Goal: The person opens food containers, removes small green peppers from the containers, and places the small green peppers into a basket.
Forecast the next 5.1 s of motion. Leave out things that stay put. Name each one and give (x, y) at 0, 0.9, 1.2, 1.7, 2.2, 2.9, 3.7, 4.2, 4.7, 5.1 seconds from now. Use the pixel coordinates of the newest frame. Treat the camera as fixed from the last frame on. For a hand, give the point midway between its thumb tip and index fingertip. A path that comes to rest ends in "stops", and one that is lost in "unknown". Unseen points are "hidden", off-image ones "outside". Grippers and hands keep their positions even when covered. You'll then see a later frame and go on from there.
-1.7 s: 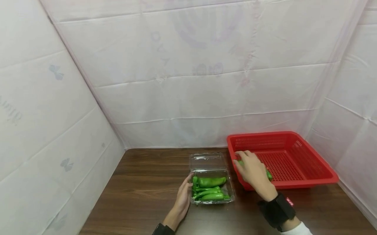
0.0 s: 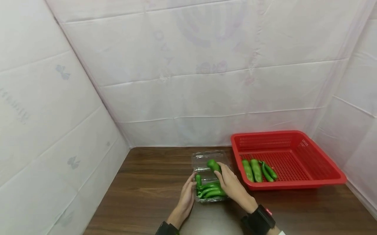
large green pepper with stem: (216, 168) (221, 165) (223, 164) (226, 163) (226, 163) (231, 162) (229, 163) (234, 160) (237, 155) (244, 153)
right hand: (211, 169) (216, 164) (219, 163) (222, 163) (222, 164) (227, 162) (224, 163) (230, 160) (233, 154) (239, 154)

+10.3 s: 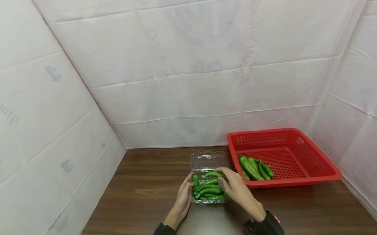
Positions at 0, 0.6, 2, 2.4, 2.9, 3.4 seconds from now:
slim green pepper: (215, 174) (219, 169) (222, 169) (224, 169) (227, 171) (233, 166)
right hand: (211, 176) (214, 170) (218, 173) (220, 172) (222, 174) (229, 169)

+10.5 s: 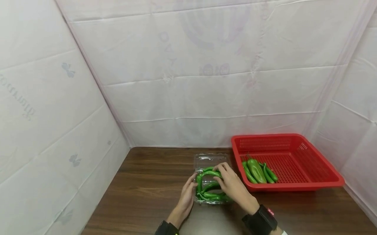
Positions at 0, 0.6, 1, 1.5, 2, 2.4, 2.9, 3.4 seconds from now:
pair of slim green peppers: (212, 172) (215, 165) (217, 160) (220, 158) (219, 156) (220, 157) (221, 152) (225, 149)
right hand: (210, 176) (212, 169) (214, 164) (217, 162) (217, 160) (218, 160) (219, 156) (223, 152)

